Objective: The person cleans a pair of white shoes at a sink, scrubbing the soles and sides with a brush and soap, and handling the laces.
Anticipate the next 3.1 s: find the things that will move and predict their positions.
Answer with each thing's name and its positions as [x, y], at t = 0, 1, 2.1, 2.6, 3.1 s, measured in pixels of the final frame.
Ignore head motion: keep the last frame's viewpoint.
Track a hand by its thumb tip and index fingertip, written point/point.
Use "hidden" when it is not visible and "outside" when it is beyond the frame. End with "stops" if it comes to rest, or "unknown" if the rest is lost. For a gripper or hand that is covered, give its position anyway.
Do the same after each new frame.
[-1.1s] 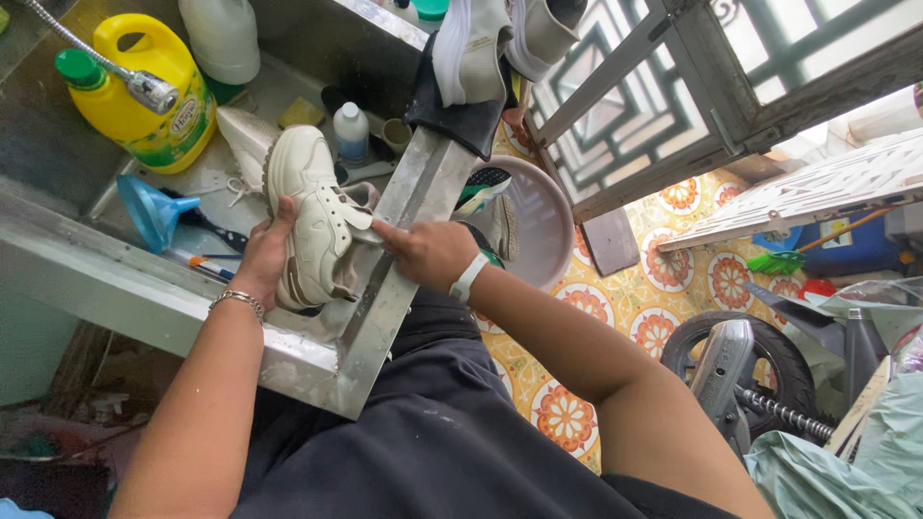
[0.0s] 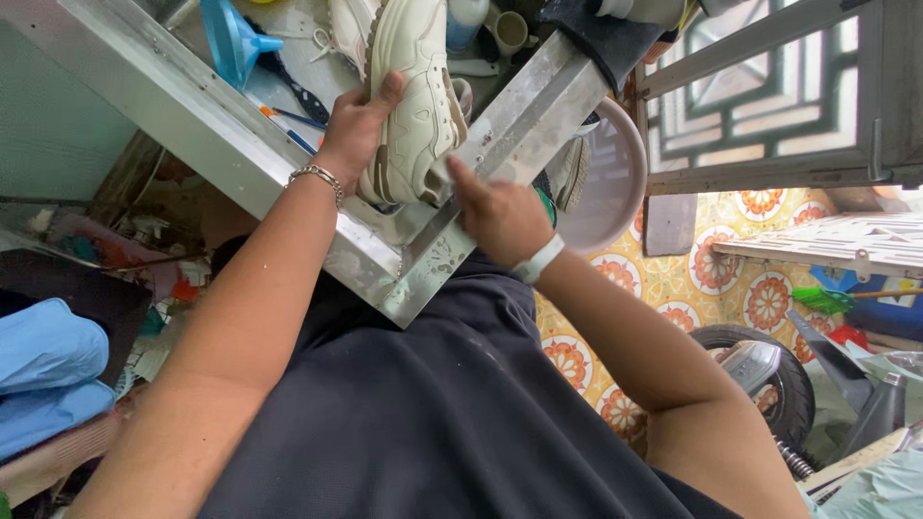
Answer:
cream-white laceless sneaker: [410, 98] [329, 56] outside outside [371, 11]
white cleaning sponge: [441, 176] [459, 65] outside hidden hidden
left hand: [395, 79]/[410, 93] [233, 26]/[297, 1] [344, 35]/outside outside outside
right hand: [462, 200]/[450, 159] [479, 124]/[479, 82] outside outside outside

